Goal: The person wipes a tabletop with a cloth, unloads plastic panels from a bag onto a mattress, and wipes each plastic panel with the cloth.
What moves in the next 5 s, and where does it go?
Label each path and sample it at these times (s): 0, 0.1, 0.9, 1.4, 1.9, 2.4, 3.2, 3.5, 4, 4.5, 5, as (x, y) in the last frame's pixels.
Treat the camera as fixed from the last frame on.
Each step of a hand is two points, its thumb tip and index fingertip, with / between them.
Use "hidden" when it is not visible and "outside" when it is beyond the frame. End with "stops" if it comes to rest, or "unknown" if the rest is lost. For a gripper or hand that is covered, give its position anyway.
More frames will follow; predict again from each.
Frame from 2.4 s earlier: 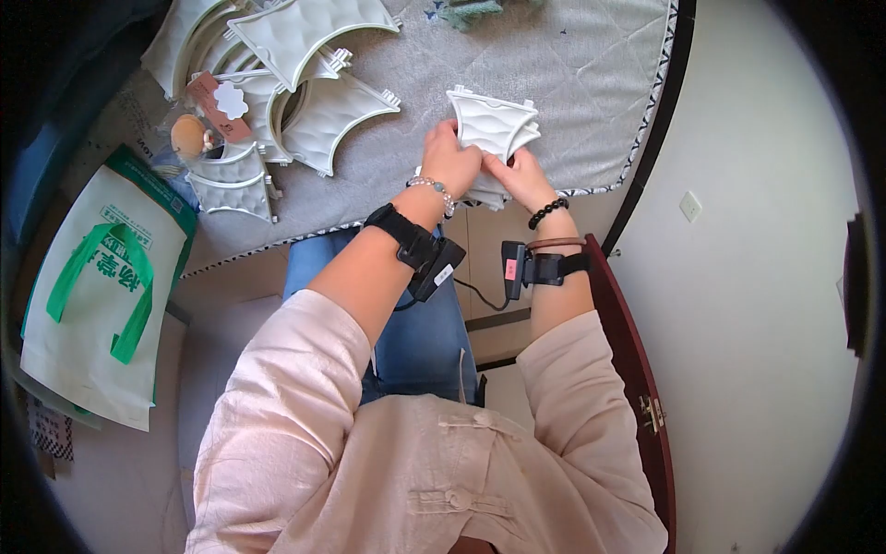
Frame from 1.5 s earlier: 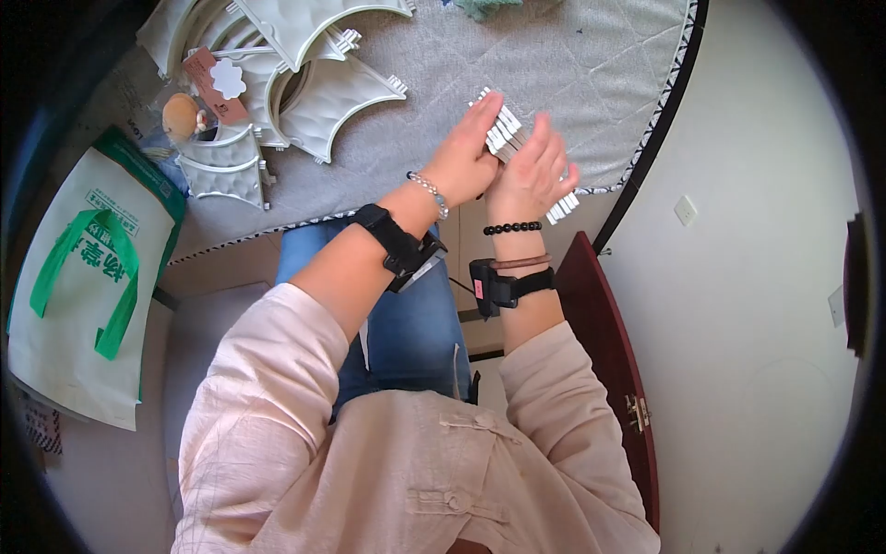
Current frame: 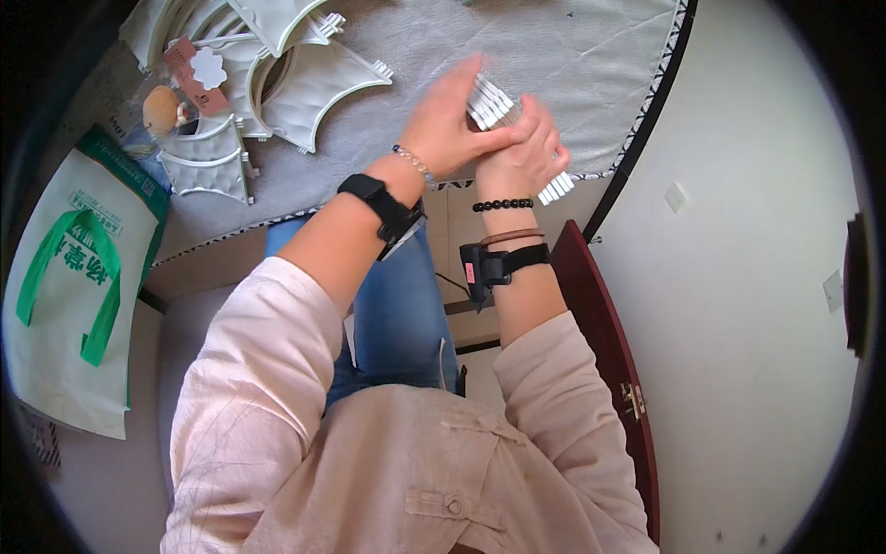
stack of white plastic panels: (515, 136) (509, 133) (395, 191) (341, 201) (340, 216) (348, 219) (366, 102) (434, 84) (217, 97) stops
white plastic panel: (277, 14) (277, 14) (277, 14) (277, 14) (277, 14) (277, 14) (277, 14) (277, 14) outside (207, 126) (166, 103)
green cloth: outside outside outside outside outside outside outside outside outside (301, 17) (227, 154)
left hand: (511, 128)/(481, 58) (495, 139)/(454, 64) (406, 251)/(408, 188) (383, 244)/(381, 181) (392, 247)/(386, 191) (398, 242)/(371, 200) (433, 128)/(398, 78) (266, 29)/(207, 22) (230, 54)/(231, 47) (237, 165)/(237, 125) (190, 188)/(192, 165)
right hand: (500, 121)/(528, 95) (495, 126)/(522, 100) (377, 224)/(392, 173) (378, 216)/(404, 165) (430, 177)/(452, 140) (424, 172)/(442, 143) (468, 100)/(458, 82) (495, 82)/(496, 75) outside (301, 54)/(267, 6) (249, 194)/(192, 170)

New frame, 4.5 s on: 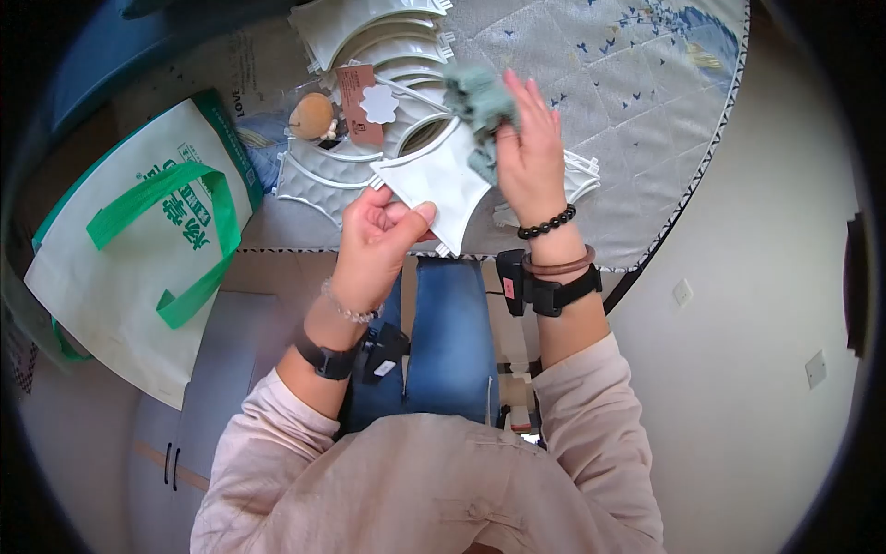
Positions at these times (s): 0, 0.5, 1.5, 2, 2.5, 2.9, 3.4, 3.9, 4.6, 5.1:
stack of white plastic panels: (576, 180) (576, 180) (576, 180) (576, 180) (561, 180) (581, 211) (555, 209) (574, 218) (592, 227) (589, 224)
white plastic panel: (440, 180) (433, 136) (387, 216) (525, 215) (556, 186) (557, 213) hidden hidden hidden hidden
green cloth: (480, 108) (386, 190) (461, 142) (607, 106) stops
left hand: (430, 212)/(427, 179) (374, 210)/(373, 190) (351, 245)/(354, 233) (492, 264)/(489, 245) (545, 199)/(530, 170) (554, 223)/(548, 188) (534, 207)/(559, 156) (538, 212)/(557, 166) (570, 217)/(575, 178) (560, 211)/(569, 190)
right hand: (484, 145)/(476, 96) (423, 235)/(390, 199) (463, 182)/(435, 149) (533, 227)/(528, 214) (560, 201)/(576, 196) (566, 242)/(583, 225) (532, 236)/(575, 198) (577, 250)/(599, 237) (607, 253)/(607, 233) (560, 250)/(613, 228)

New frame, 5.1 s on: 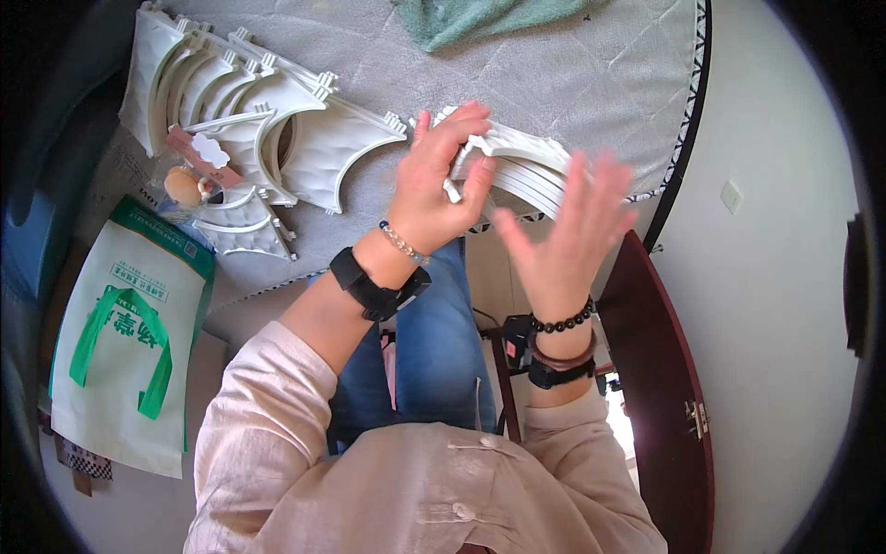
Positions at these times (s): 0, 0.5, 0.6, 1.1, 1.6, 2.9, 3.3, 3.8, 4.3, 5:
stack of white plastic panels: (515, 166) (474, 154) (485, 142) (444, 241) (390, 261) (404, 329) (390, 339) (236, 526) (118, 454) (129, 395)
white and green tote bag: (127, 335) (127, 335) (127, 335) (127, 335) (127, 335) (127, 335) (127, 335) (127, 335) (127, 335) (114, 356)
left hand: (484, 157)/(481, 121) (500, 179)/(441, 98) (500, 196)/(402, 96) (437, 290)/(401, 217) (371, 282)/(375, 229) (376, 349)/(382, 288) (397, 409)/(354, 310) (259, 540)/(203, 502) (151, 506)/(125, 488) (138, 429)/(114, 423)
right hand: (516, 209)/(580, 153) (488, 190)/(511, 138) (504, 188)/(531, 137) (451, 291)/(443, 227) (487, 252)/(494, 201) (442, 333)/(486, 237) (421, 359)/(464, 263) (243, 552)/(217, 489) (121, 503)/(104, 477) (129, 415)/(115, 411)

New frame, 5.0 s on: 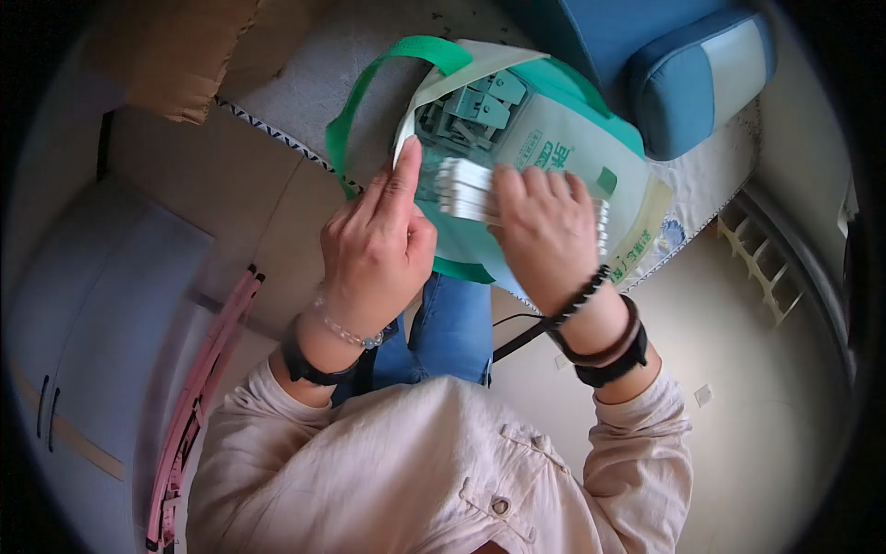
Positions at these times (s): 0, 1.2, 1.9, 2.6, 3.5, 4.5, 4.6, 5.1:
stack of white plastic panels: (505, 198) (437, 164) (439, 161) (441, 158) (530, 192) hidden hidden hidden
green cloth: (619, 246) (619, 246) (619, 246) (619, 246) (619, 246) (614, 244) (611, 253) (561, 280)
white and green tote bag: (519, 159) (492, 179) (511, 186) (506, 181) (452, 146) stops
white plastic panel: (508, 217) (508, 217) (508, 217) (508, 217) (508, 217) (519, 216) (516, 218) (526, 258)
left hand: (397, 202)/(413, 134) (407, 213)/(418, 143) (427, 217)/(437, 146) (427, 213)/(443, 142) (436, 226)/(385, 186) (508, 237)/(511, 176) (504, 238)/(513, 181) (509, 255)/(501, 251)
right hand: (501, 209)/(512, 184) (444, 185)/(450, 152) (444, 181)/(469, 122) (456, 158)/(457, 111) (703, 287)/(700, 275) (613, 248)/(617, 249) (613, 261)/(606, 257) (564, 289)/(558, 281)

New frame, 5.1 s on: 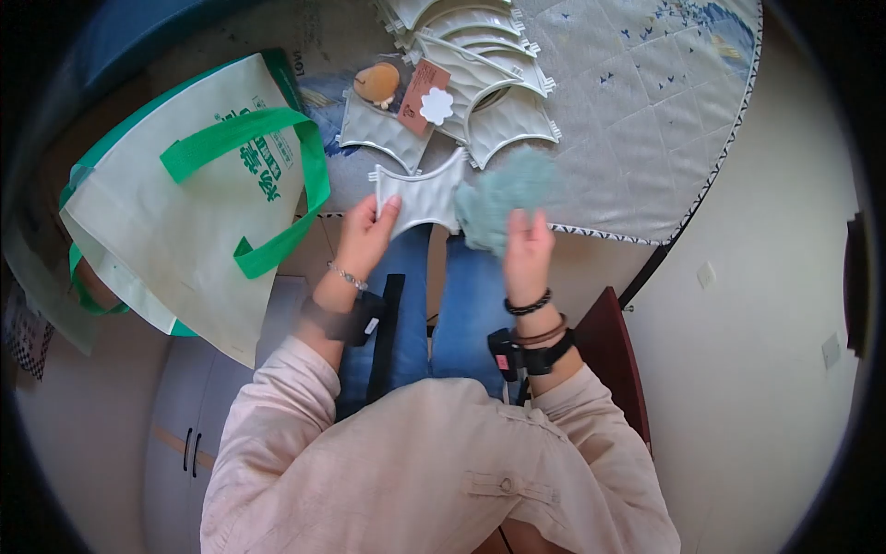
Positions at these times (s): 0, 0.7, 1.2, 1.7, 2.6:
green cloth: (504, 197) (487, 188) (586, 216) (549, 208) (494, 263)
white plastic panel: (419, 197) (425, 217) (593, 150) (602, 123) (602, 123)
white plastic panel: (385, 130) (385, 130) (385, 130) (397, 190) (448, 184)
left hand: (399, 205)/(398, 203) (397, 219)/(414, 212) (385, 140)/(387, 144) (395, 208)/(393, 196) (413, 173)/(432, 163)
right hand: (511, 210)/(506, 198) (496, 215)/(502, 185) (611, 191)/(605, 184) (541, 221)/(527, 208) (498, 288)/(502, 267)

